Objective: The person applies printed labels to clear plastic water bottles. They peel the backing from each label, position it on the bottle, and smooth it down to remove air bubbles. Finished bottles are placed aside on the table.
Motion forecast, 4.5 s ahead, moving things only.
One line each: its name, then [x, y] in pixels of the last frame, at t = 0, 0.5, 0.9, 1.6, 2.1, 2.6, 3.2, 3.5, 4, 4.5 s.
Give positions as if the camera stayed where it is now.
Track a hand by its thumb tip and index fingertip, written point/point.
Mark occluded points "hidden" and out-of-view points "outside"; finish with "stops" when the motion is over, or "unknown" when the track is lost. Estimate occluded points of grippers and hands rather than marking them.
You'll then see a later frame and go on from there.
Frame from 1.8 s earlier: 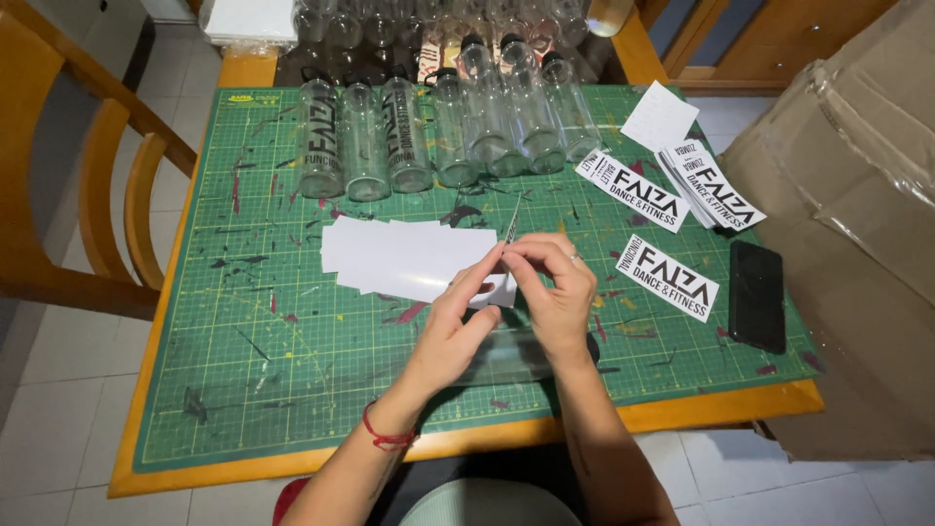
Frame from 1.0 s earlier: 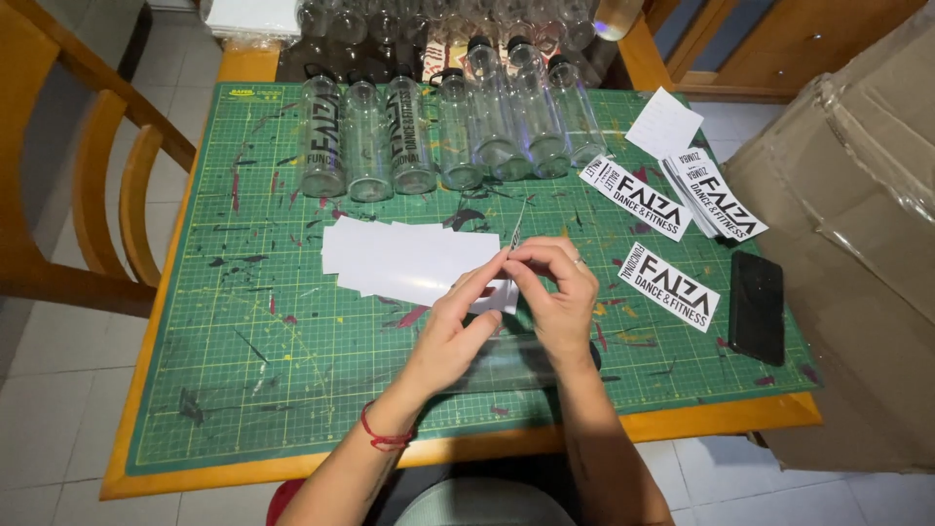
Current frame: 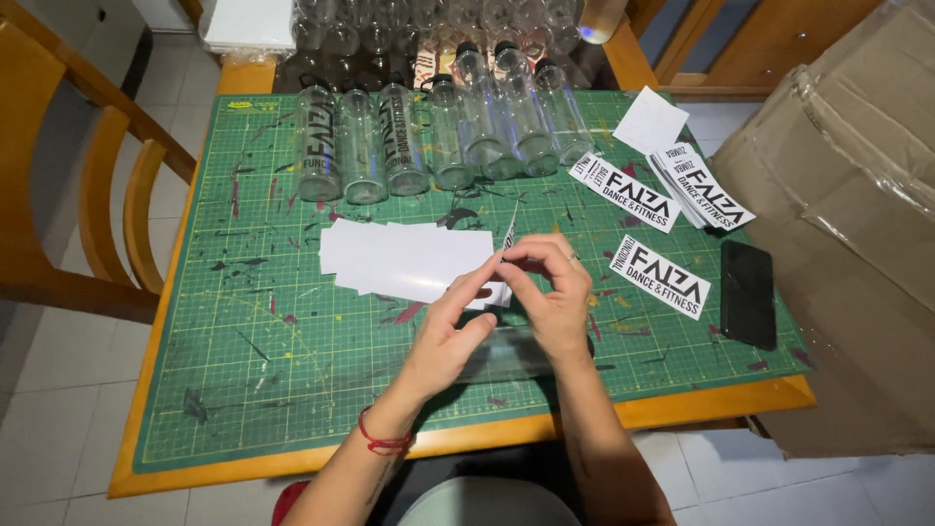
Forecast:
printed FAIZA label: [507, 248] [505, 250] [504, 254] [498, 252] [501, 249] [505, 247] [502, 246] [503, 245] [487, 246] [534, 236]
white label backing sheet: hidden hidden hidden hidden hidden hidden hidden hidden [478, 261] [427, 227]
left hand: [493, 318]/[498, 256] [492, 319]/[500, 256] [490, 320]/[498, 257] [487, 316]/[495, 256] [488, 315]/[497, 255] [487, 315]/[494, 254] [486, 316]/[492, 255] [485, 314]/[492, 253] [467, 266]/[473, 265] [369, 244]/[370, 242]
right hand: [499, 263]/[507, 255] [503, 264]/[507, 255] [508, 262]/[509, 255] [499, 262]/[504, 252] [502, 263]/[504, 255] [502, 261]/[501, 259] [499, 261]/[500, 258] [500, 263]/[501, 257] [498, 263]/[497, 267] [603, 237]/[592, 234]

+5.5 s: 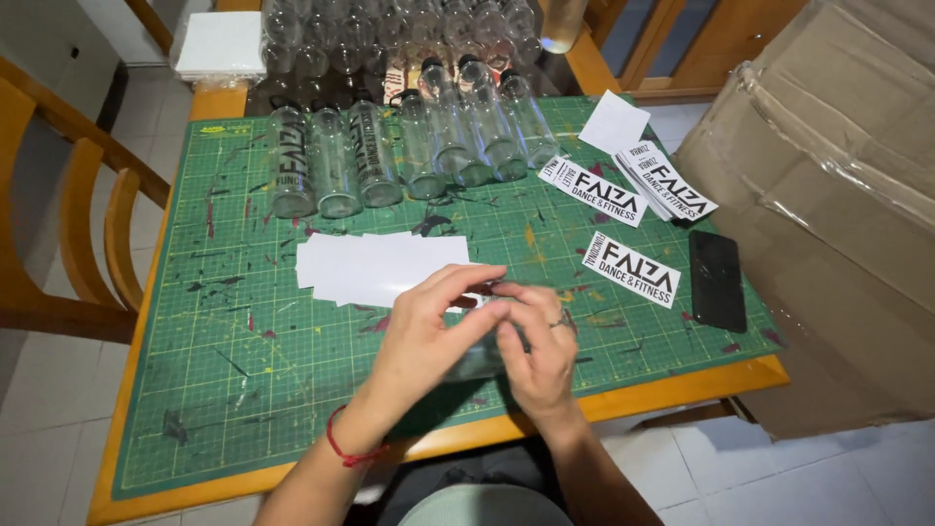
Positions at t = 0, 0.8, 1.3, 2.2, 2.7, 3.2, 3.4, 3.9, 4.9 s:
clear plastic bottle with black cap: [482, 358] [496, 351] [484, 349] [463, 350] stops
printed FAIZA label: [500, 292] [450, 306] [445, 362] [441, 356] [497, 280] [471, 280] [474, 282] [471, 323] [458, 357]
left hand: [504, 307]/[504, 271] [413, 258]/[424, 240] [407, 306]/[425, 295] [402, 307]/[420, 297] [470, 288]/[491, 269] [430, 247]/[451, 233] [428, 259]/[446, 245] [407, 312]/[413, 298] [396, 362]/[390, 366]
right hand: [501, 320]/[492, 308] [411, 371]/[412, 355] [442, 348]/[442, 319] [455, 323]/[448, 307] [526, 292]/[511, 268] [552, 318]/[528, 275] [520, 317]/[524, 290] [537, 314]/[535, 322] [518, 338]/[521, 348]

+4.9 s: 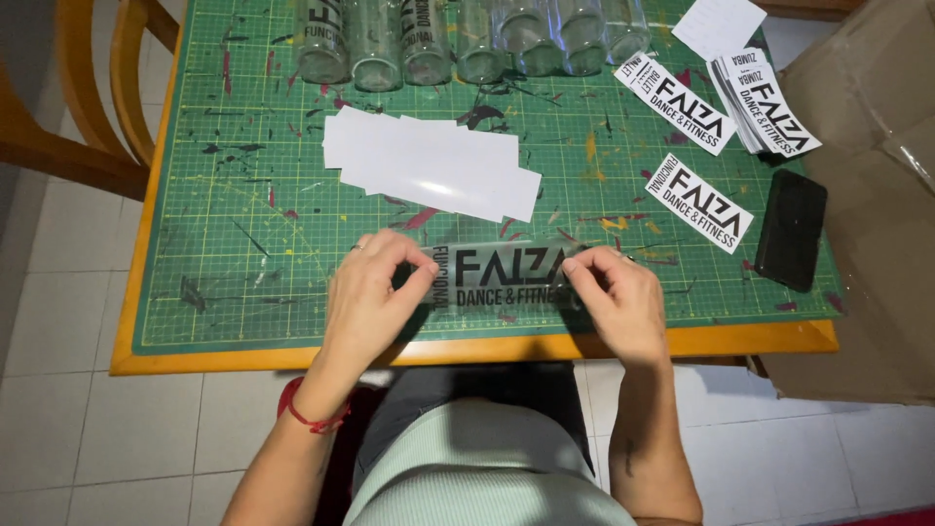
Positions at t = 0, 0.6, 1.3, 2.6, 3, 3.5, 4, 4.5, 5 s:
left hand: [433, 270]/[426, 273] [431, 266]/[423, 272] [430, 267]/[422, 273] [429, 266]/[419, 271] [430, 267]/[420, 271] [432, 267]/[420, 272] [431, 267]/[420, 272] [432, 268]/[420, 268] [428, 270]/[418, 244]
right hand: [570, 265]/[570, 275] [554, 258]/[565, 268] [549, 262]/[563, 272] [547, 261]/[565, 273] [547, 260]/[565, 272] [546, 259]/[566, 271] [545, 260]/[566, 272] [547, 260]/[571, 271] [541, 265]/[563, 252]

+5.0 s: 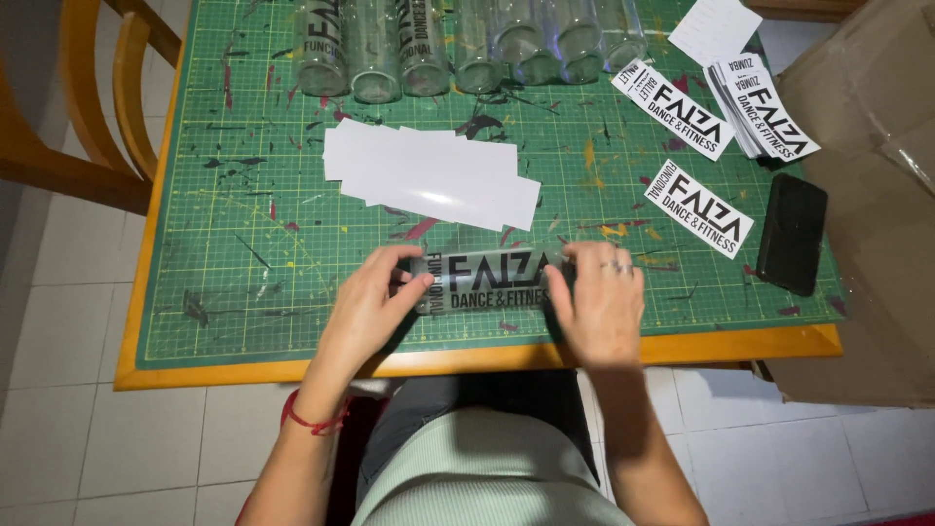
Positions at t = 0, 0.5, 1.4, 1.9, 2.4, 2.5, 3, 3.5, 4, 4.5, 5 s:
left hand: [429, 281]/[418, 255] [430, 279]/[424, 254] [417, 284]/[424, 259] [420, 295]/[423, 265] [423, 297]/[423, 267] [422, 297]/[422, 267] [422, 299]/[411, 240] [426, 298]/[444, 270] [462, 265]/[473, 244] [496, 301]/[495, 250] [465, 324]/[473, 253]
right hand: [542, 275]/[563, 261] [449, 329]/[465, 273] [439, 337]/[465, 274] [448, 336]/[466, 274] [488, 321]/[523, 256] [454, 332]/[494, 262] [400, 342]/[422, 263] [532, 294]/[550, 240] [504, 271]/[505, 247] [501, 314]/[512, 256] [515, 331]/[496, 244]

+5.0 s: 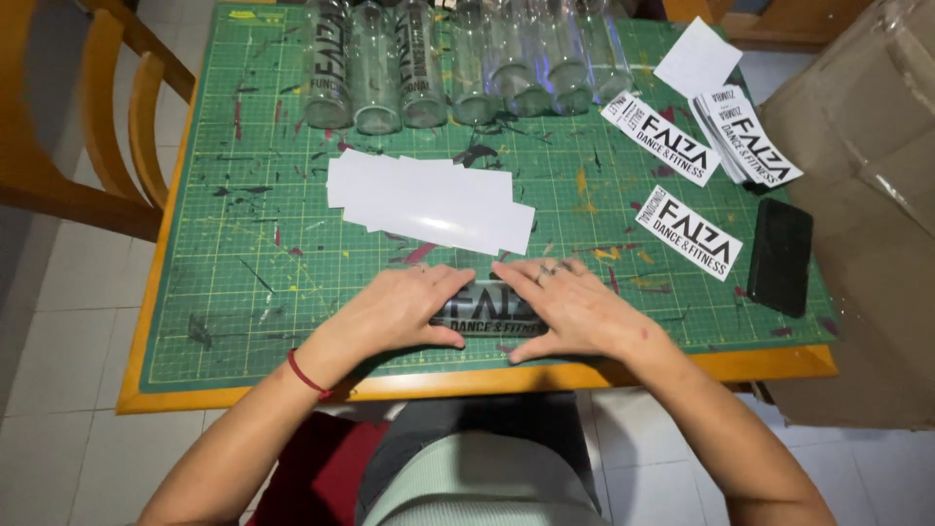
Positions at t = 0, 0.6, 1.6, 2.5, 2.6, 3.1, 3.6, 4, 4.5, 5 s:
clear plastic bottle with black cap: [489, 304] [499, 301] [500, 300] [495, 297] [494, 298] [494, 300] [492, 305] [489, 311] [481, 329] [274, 200]
printed FAIZA label: [489, 307] [494, 302] [486, 300] [481, 294] [479, 298] [486, 301] [486, 306] [484, 313] [477, 330] [264, 210]
left hand: [461, 350]/[469, 280] [458, 349]/[460, 273] [555, 320]/[515, 281] [473, 308]/[473, 274] [463, 316]/[466, 275] [441, 291]/[455, 269] [431, 289]/[449, 277] [439, 340]/[441, 284] [424, 364]/[431, 297] [267, 285]/[218, 238]
right hand: [510, 356]/[491, 271] [539, 338]/[536, 273] [546, 336]/[535, 265] [474, 316]/[482, 263] [476, 319]/[483, 267] [521, 296]/[497, 272] [526, 297]/[512, 272] [521, 349]/[519, 283] [536, 358]/[503, 287] [433, 164]/[418, 112]

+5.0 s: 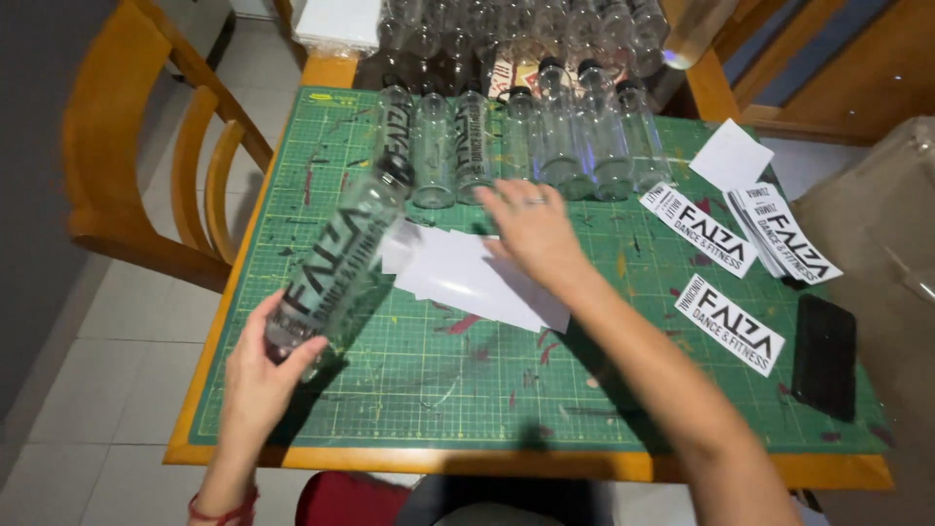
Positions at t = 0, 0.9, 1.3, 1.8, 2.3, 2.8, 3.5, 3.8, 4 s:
clear plastic bottle with black cap: [340, 263] [387, 93] [423, 124] [438, 143] [450, 152] stops
clear plastic bottle with black cap: [432, 148] [475, 150] [603, 248] [600, 328] [588, 332] [533, 361] [523, 366] [520, 360] [512, 342]
printed FAIZA label: [332, 272] [381, 97] [419, 124] [439, 140] [450, 154] stops
printed FAIZA label: [729, 324] [729, 324] [729, 324] [729, 324] [729, 324] [729, 324] [720, 322] [718, 319] [705, 343]
left hand: [325, 343]/[285, 294] [391, 141]/[358, 148] [436, 145]/[390, 152] [450, 177]/[401, 148] [469, 224]/[454, 201] [495, 409]/[524, 324] [480, 401]/[502, 322] [479, 398]/[491, 322] [469, 396]/[482, 326]
right hand: [485, 238]/[477, 192] [477, 215]/[493, 159] [601, 322]/[669, 272] [619, 408]/[673, 364] [580, 424]/[655, 398] [675, 342]/[708, 313] [699, 334]/[734, 325] [701, 330]/[721, 321] [689, 366]/[705, 344]

